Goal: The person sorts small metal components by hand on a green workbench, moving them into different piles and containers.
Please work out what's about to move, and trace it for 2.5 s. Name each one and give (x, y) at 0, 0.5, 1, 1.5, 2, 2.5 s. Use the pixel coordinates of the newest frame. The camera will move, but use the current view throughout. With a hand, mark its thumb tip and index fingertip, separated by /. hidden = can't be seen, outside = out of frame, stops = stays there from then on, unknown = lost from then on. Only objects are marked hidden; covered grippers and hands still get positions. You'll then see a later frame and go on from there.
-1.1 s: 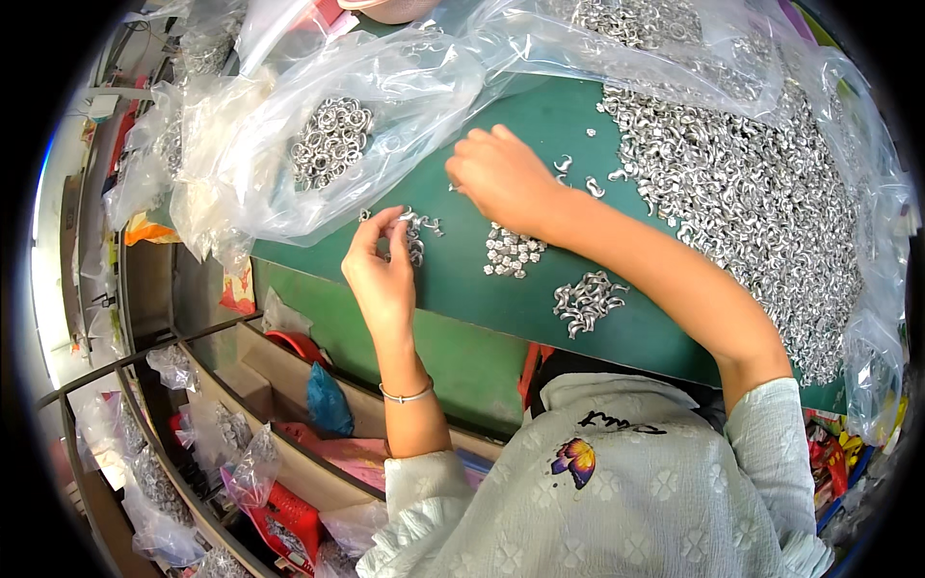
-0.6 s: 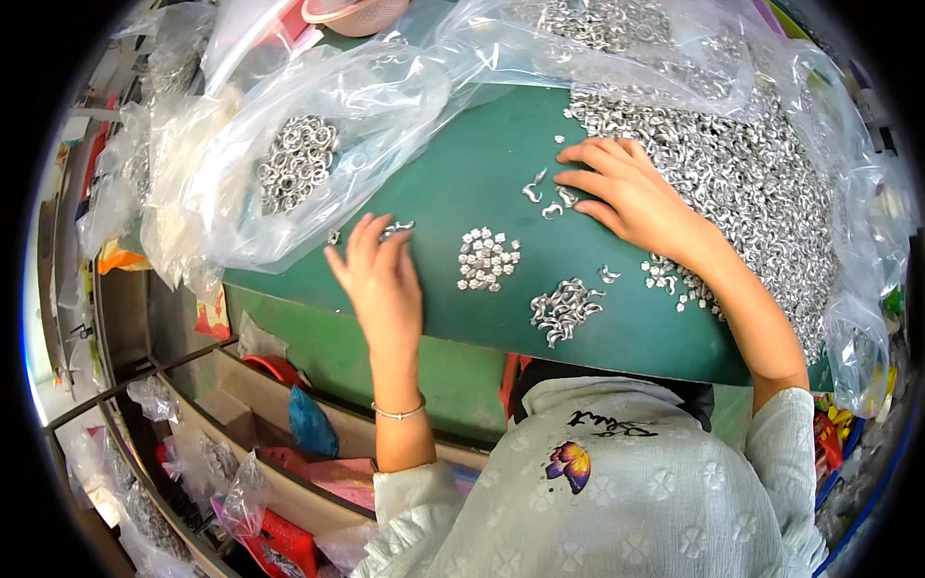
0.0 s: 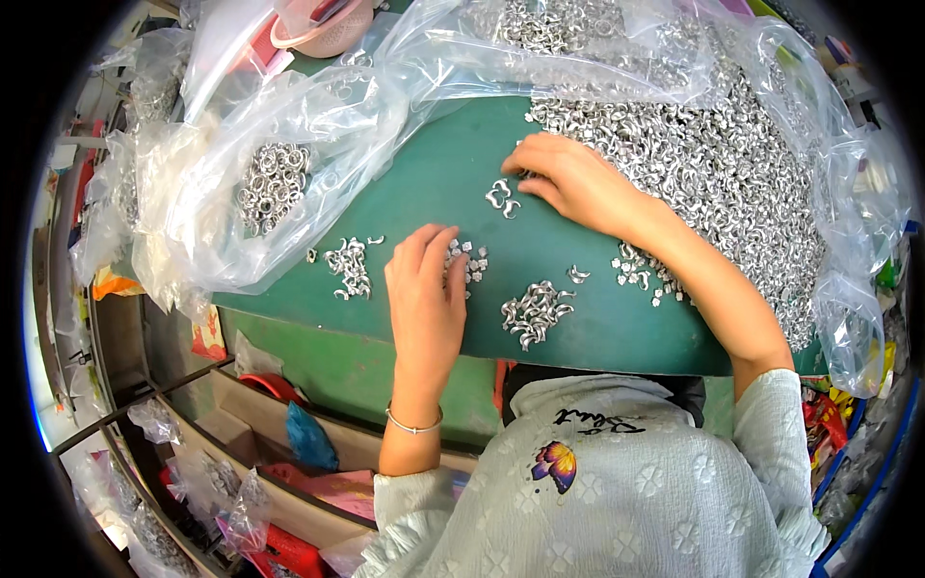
small bunch of curved silver metal pieces: (502, 198) (524, 184) (473, 190) (460, 198) (473, 201) (493, 200)
curved silver metal piece: hidden (568, 201) (568, 201) (479, 201) (496, 198) hidden
left hand: (462, 259)/(454, 226) (505, 222)/(526, 182) (478, 202)/(481, 168) (447, 192)/(456, 169) (469, 188)/(475, 167) (497, 204)/(501, 174)
right hand: (528, 186)/(515, 168) (606, 201)/(594, 188) (561, 194)/(555, 176) (501, 200)/(485, 180) (563, 130)/(557, 122) (569, 176)/(557, 156)

